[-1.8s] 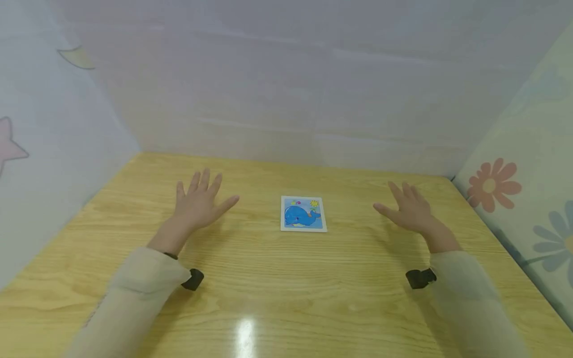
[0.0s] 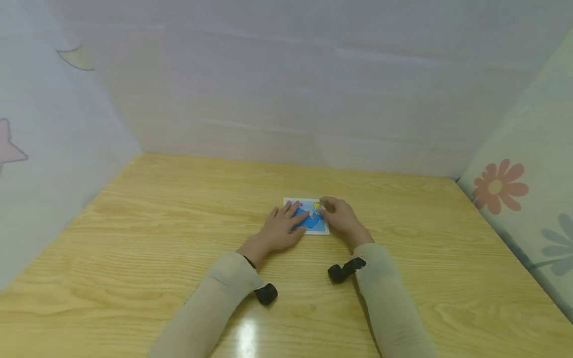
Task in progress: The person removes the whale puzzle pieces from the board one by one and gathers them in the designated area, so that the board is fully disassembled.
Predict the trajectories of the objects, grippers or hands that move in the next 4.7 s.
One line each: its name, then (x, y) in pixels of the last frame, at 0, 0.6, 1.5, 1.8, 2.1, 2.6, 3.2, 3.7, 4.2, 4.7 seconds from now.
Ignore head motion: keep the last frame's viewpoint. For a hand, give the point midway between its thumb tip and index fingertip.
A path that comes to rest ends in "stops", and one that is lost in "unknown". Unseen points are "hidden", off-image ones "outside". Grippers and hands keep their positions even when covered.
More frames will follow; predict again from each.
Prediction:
puzzle piece with yellow sun: (316, 207) (316, 207) (317, 207) (317, 207) (316, 205) (316, 206) (321, 200) (347, 197) (377, 201) (395, 210)
right hand: (312, 206) (312, 208) (313, 207) (313, 206) (313, 204) (313, 205) (318, 200) (344, 196) (375, 200) (393, 209)

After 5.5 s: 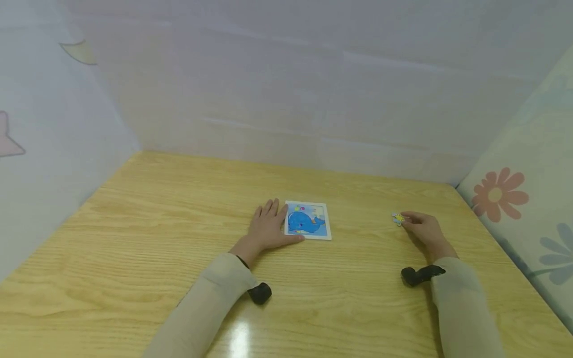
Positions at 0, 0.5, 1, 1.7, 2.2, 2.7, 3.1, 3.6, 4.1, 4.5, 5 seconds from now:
right hand: (394, 217) (396, 213) (367, 199) (321, 200) (308, 204) (306, 210) stops

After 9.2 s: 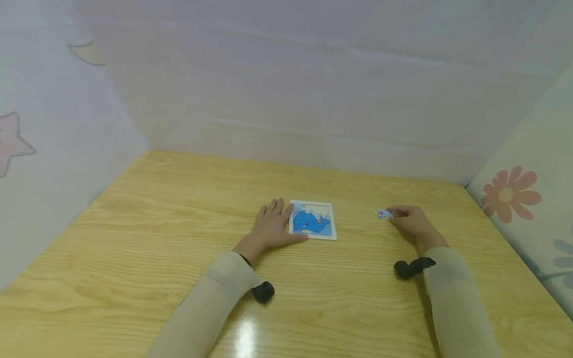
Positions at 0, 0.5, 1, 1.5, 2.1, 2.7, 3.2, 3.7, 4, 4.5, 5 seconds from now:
right hand: (380, 214) (381, 211) (379, 204) (348, 195) (309, 200) (299, 206) stops

